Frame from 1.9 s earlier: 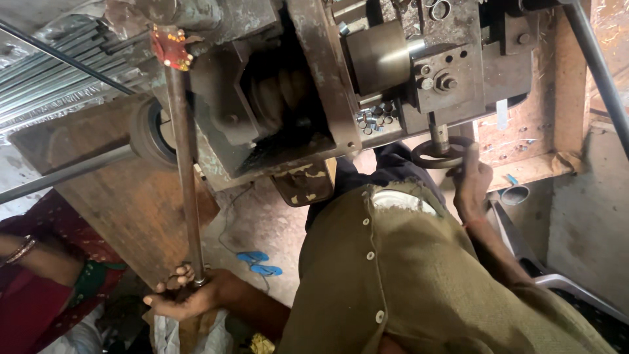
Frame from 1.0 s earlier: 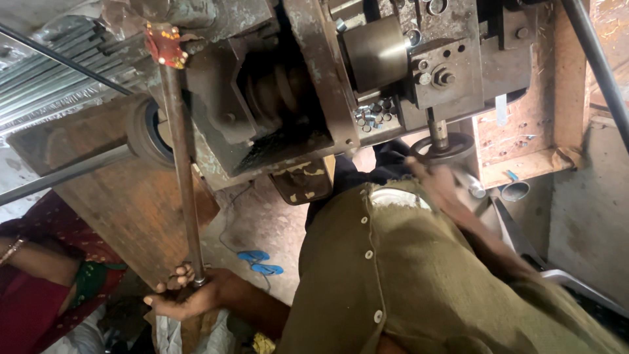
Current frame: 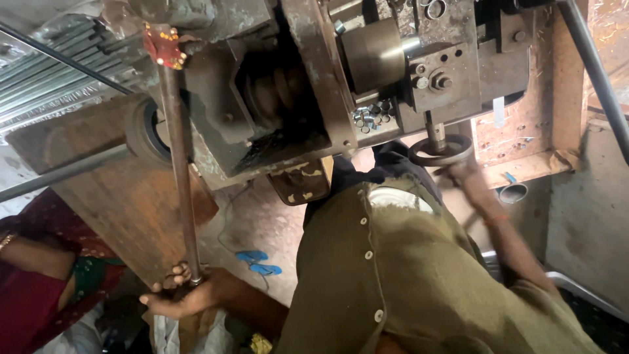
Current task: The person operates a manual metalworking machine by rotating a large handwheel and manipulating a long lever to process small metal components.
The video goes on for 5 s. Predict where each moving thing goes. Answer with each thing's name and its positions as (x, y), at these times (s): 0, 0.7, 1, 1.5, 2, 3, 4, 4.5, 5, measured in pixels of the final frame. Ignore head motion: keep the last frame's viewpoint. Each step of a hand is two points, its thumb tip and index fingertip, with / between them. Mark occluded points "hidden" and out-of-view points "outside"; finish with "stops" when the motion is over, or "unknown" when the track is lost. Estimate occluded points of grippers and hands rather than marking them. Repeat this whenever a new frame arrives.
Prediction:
right hand: (445, 165)/(438, 163) (489, 141)/(456, 157) (495, 139)/(467, 167) (443, 152)/(444, 151) (428, 154)/(424, 152) (489, 142)/(457, 152) (439, 169)/(435, 171) (411, 163)/(418, 150) (440, 158)/(432, 166)

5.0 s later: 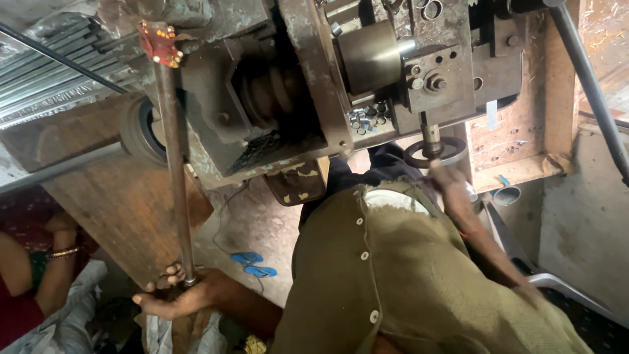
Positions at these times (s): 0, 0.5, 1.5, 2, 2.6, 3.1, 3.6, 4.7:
left hand: (166, 273)/(141, 295) (164, 279)/(138, 296) (182, 264)/(153, 296) (164, 272)/(138, 294) (165, 272)/(139, 291) (166, 271)/(139, 293) (164, 269)/(138, 296) (164, 284)/(139, 295)
right hand: (436, 161)/(428, 169) (483, 142)/(458, 170) (418, 158)/(420, 150) (446, 156)/(442, 154) (480, 141)/(450, 146) (481, 142)/(453, 152) (446, 164)/(443, 167) (451, 155)/(438, 171)

